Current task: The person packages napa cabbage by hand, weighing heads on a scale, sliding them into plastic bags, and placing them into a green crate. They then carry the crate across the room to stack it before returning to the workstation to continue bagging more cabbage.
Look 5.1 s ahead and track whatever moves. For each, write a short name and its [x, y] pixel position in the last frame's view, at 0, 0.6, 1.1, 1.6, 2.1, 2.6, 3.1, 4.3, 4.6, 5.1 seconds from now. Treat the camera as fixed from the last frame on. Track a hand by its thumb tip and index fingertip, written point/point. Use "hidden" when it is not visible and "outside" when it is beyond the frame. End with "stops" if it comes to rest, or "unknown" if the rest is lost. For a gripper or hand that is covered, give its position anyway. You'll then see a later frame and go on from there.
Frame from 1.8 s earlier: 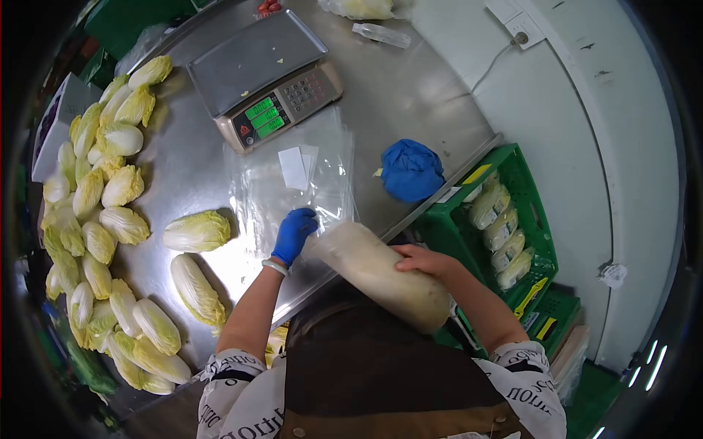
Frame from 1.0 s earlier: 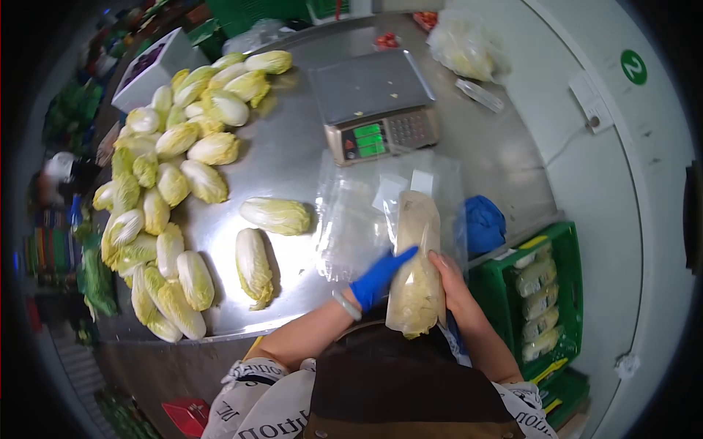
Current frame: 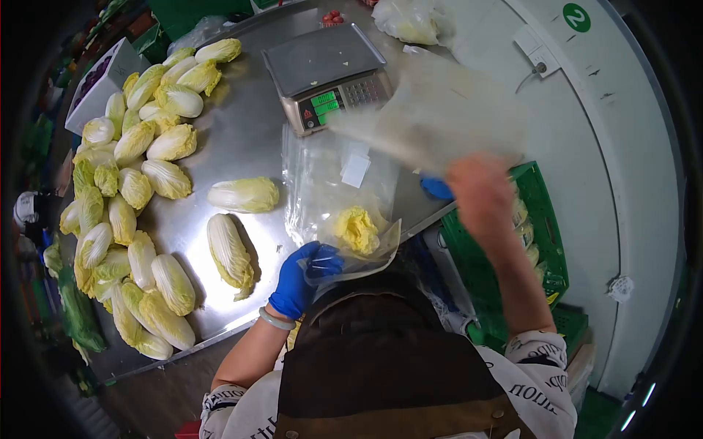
napa cabbage: [356, 228] [357, 237] [361, 251] [361, 251] [361, 251] [356, 254] [350, 250] [342, 221] [355, 204] [545, 201]
translucent plastic wrapping sheet: [439, 115] [410, 150] stops
clear plastic bag: [354, 236] [367, 255] [378, 279] [372, 278] [375, 274] [363, 260] [357, 251] [362, 226] [399, 205] [557, 205]
left hand: [311, 247]/[330, 249] [336, 297]/[349, 293] [354, 308]/[356, 304] [350, 317]/[351, 305] [355, 319]/[358, 303] [330, 277]/[335, 285] [327, 274]/[334, 280] [327, 273]/[329, 263] [303, 253]/[296, 234] [516, 250]/[529, 211]
right hand: [462, 190]/[458, 166] [407, 264]/[410, 258] [381, 327]/[378, 320] [416, 327]/[416, 321] [410, 290]/[401, 285] [392, 261]/[396, 269] [397, 241]/[397, 242] [345, 230]/[312, 200] [344, 220]/[341, 183] [530, 208]/[544, 206]

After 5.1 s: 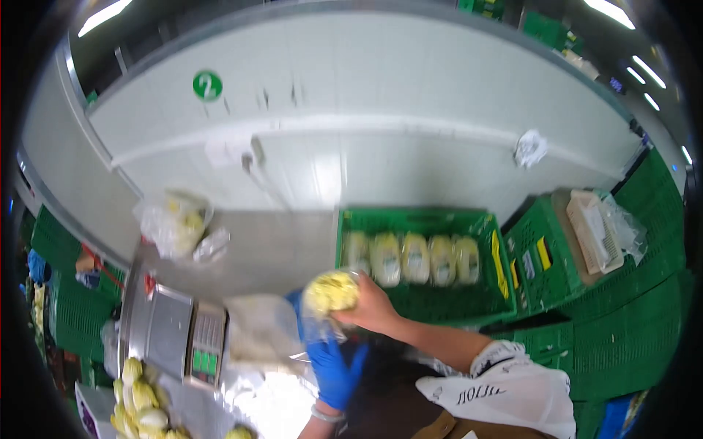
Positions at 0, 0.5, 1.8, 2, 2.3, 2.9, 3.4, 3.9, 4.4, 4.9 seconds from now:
napa cabbage: [331, 299] [367, 288] hidden hidden hidden hidden [355, 291] stops
translucent plastic wrapping sheet: [264, 331] [264, 331] [264, 331] [264, 331] [264, 331] [264, 331] [264, 331] [267, 382] [276, 380] [331, 379]
clear plastic bag: [328, 306] [365, 293] hidden hidden hidden hidden [354, 294] stops
napa cabbage: hidden hidden outside outside [164, 352] [166, 342] [219, 358] [267, 382] [275, 391] [327, 390]
napa cabbage: outside outside outside outside outside [176, 432] [166, 360] stops
clear plastic bag: hidden hidden hidden hidden hidden hidden hidden hidden [230, 404] [257, 397]
left hand: [363, 350]/[328, 326] [335, 371]/[325, 356] outside outside outside outside/[176, 433] [159, 358]/[153, 364] [258, 420]/[263, 414] [275, 405]/[252, 397] [280, 415]/[278, 413]
right hand: [332, 314]/[350, 280] [365, 281]/[371, 272] outside outside/[196, 435] [173, 370]/[159, 346] [167, 353]/[156, 326] [217, 372]/[207, 345] [262, 348]/[253, 338] [261, 384]/[266, 368] [297, 380]/[301, 370]

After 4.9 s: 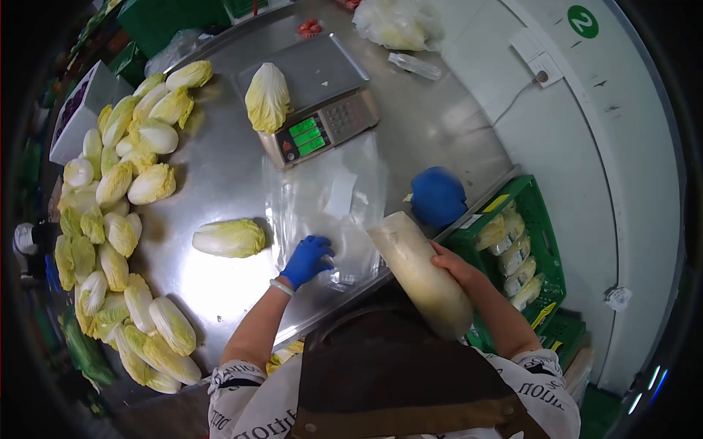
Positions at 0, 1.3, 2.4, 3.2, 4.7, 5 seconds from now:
translucent plastic wrapping sheet: [421, 274] [377, 257] [422, 158] [430, 191] stops
napa cabbage: [428, 285] [383, 269] [357, 277] [356, 296] [350, 294] [350, 294]
clear plastic bag: [327, 219] [379, 236] [353, 279] [360, 306] [356, 309] [356, 312]
left hand: [331, 256]/[330, 253] [374, 255]/[367, 245] [312, 296]/[332, 302] [358, 345]/[364, 341] [364, 356]/[368, 350] [355, 362]/[362, 356]
right hand: [433, 257]/[418, 244] [385, 238]/[387, 231] [438, 239]/[430, 211] [414, 351]/[408, 348] [373, 369]/[372, 363] [440, 341]/[438, 337]

